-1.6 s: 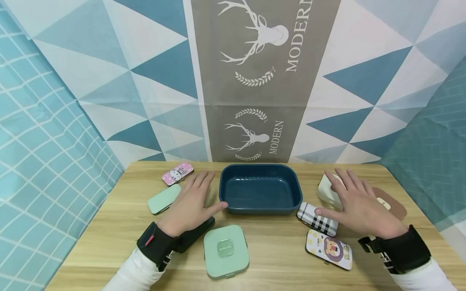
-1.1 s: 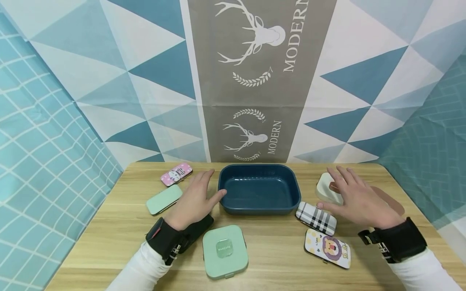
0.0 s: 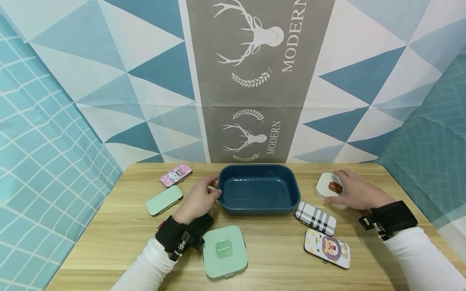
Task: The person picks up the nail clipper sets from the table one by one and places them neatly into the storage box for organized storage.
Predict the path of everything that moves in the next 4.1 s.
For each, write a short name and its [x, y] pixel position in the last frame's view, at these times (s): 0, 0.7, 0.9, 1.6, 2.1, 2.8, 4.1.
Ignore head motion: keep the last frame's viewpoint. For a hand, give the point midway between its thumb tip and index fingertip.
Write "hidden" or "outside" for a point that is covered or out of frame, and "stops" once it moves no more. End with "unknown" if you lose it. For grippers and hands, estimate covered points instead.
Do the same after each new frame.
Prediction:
cream square case with brown label: [333, 189] [331, 189] [330, 189] [329, 188] [330, 189] [331, 186] [328, 178]

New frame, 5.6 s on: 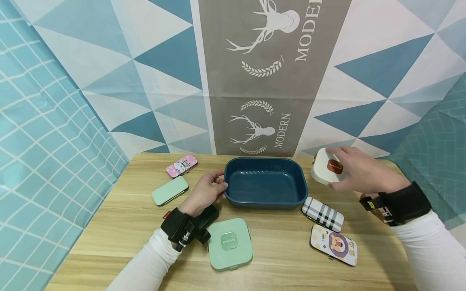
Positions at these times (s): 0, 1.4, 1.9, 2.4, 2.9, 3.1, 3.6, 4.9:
cream square case with brown label: [331, 168] [317, 166] [311, 166] [304, 167] [296, 167] [293, 169] [287, 171] [281, 182]
right hand: [325, 168] [311, 167] [304, 167] [297, 168] [290, 169] [287, 170] [280, 173] [273, 185]

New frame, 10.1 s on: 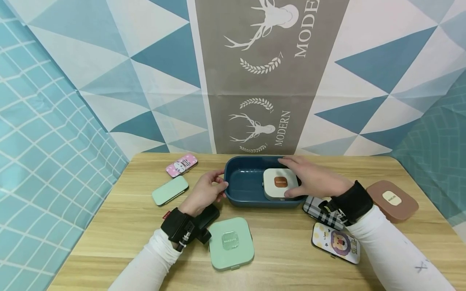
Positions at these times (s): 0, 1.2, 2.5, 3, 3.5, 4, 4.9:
right hand: [279, 178] [298, 174] [324, 172] [333, 170] [350, 167] [365, 170] [377, 184]

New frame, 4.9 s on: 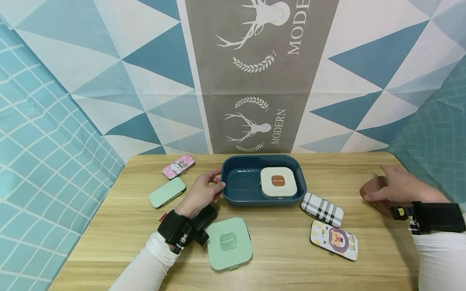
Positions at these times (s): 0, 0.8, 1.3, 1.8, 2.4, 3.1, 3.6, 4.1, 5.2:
brown square case with cream label: [385, 196] [385, 195] [384, 195] [384, 195] [384, 194] [382, 190] [379, 187] [378, 183] [374, 179]
right hand: [374, 181] [378, 194] [379, 196] [380, 196] [379, 196] [376, 195] [373, 189] [372, 184] [368, 175]

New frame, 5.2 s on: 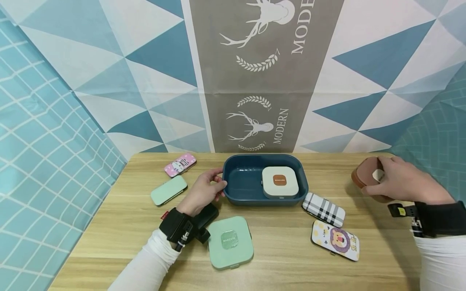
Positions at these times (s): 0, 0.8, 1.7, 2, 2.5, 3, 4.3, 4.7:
brown square case with cream label: [377, 179] [372, 173] [364, 168] [360, 167] [353, 165] [345, 163] [326, 157] [320, 157]
right hand: [370, 176] [363, 175] [354, 171] [351, 171] [343, 169] [337, 163] [317, 157] [312, 155]

